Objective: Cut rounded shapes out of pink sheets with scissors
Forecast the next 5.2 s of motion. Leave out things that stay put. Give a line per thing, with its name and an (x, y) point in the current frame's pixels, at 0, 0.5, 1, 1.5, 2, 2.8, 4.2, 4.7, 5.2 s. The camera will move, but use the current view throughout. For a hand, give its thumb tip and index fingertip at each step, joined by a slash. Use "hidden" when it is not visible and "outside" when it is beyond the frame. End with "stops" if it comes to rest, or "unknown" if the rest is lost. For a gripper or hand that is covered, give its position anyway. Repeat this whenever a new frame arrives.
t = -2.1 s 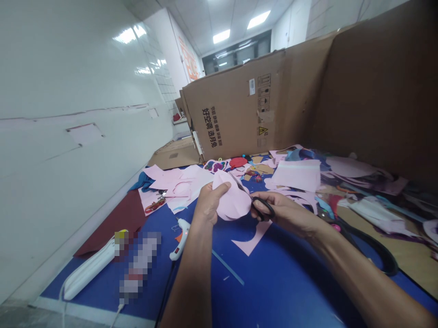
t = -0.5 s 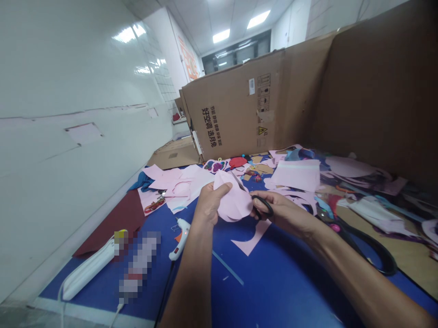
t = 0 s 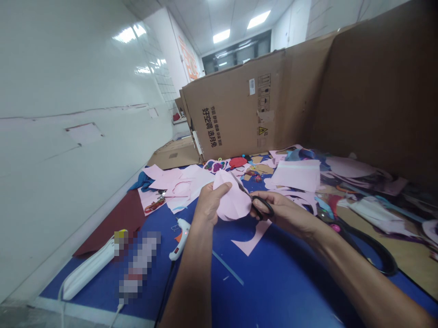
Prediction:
right hand: (253, 202)/(250, 209) (255, 204)/(252, 211) (253, 204)/(249, 209) (255, 205)/(250, 209) (257, 206)/(249, 208) (257, 208)/(249, 208) (258, 210)/(252, 211) stops

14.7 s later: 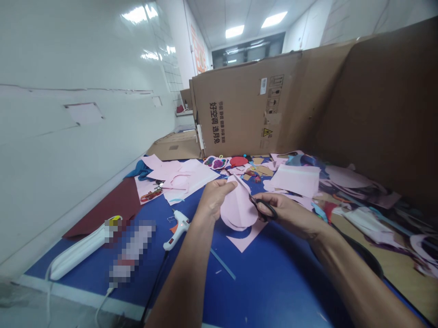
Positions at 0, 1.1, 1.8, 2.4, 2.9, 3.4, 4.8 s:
right hand: (256, 207)/(251, 208) (255, 206)/(249, 206) (255, 206)/(250, 206) (256, 204)/(251, 207) (256, 207)/(251, 208) (255, 206)/(250, 207) (264, 214)/(254, 211)

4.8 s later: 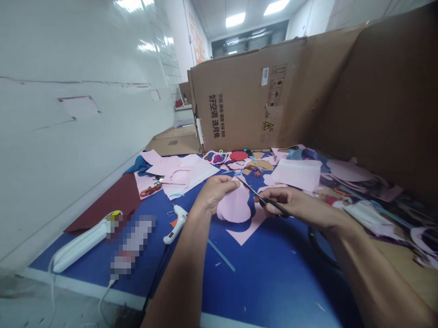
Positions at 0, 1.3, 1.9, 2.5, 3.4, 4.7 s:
black-handled scissors: (261, 198) (264, 176) (260, 202) (256, 214) (259, 214) (263, 218)
rounded pink sheet cutout: (234, 201) (243, 173) (239, 204) (237, 220) (240, 225) (236, 230)
left hand: (242, 184)/(235, 188) (223, 178)/(229, 184) (239, 190)/(238, 190) (244, 200)/(240, 202) (248, 204)/(243, 205) (249, 210)/(243, 212)
right hand: (263, 208)/(254, 205) (265, 179)/(256, 177) (262, 212)/(254, 207) (259, 224)/(254, 220) (263, 221)/(257, 223) (268, 229)/(256, 226)

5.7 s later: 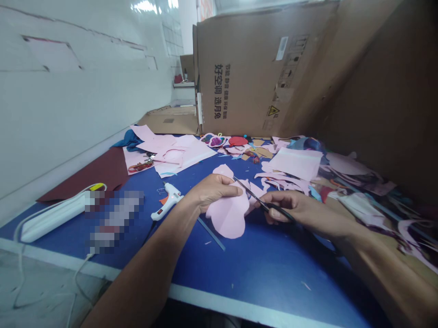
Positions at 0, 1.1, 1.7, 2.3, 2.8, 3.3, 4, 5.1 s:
black-handled scissors: (262, 203) (262, 200) (265, 192) (263, 192) (264, 193) (266, 195) (268, 188) (267, 179)
rounded pink sheet cutout: (229, 210) (229, 204) (231, 194) (231, 194) (231, 195) (230, 196) (233, 187) (232, 171)
left hand: (246, 194)/(240, 195) (248, 192)/(242, 193) (241, 181)/(234, 183) (242, 182)/(234, 184) (242, 182)/(234, 186) (242, 184)/(234, 188) (241, 183)/(236, 180) (236, 168)/(226, 158)
right hand: (267, 213)/(251, 208) (265, 210)/(253, 207) (266, 201)/(259, 200) (266, 203)/(261, 202) (267, 203)/(261, 202) (269, 206)/(258, 200) (271, 197)/(266, 200) (271, 186)/(260, 184)

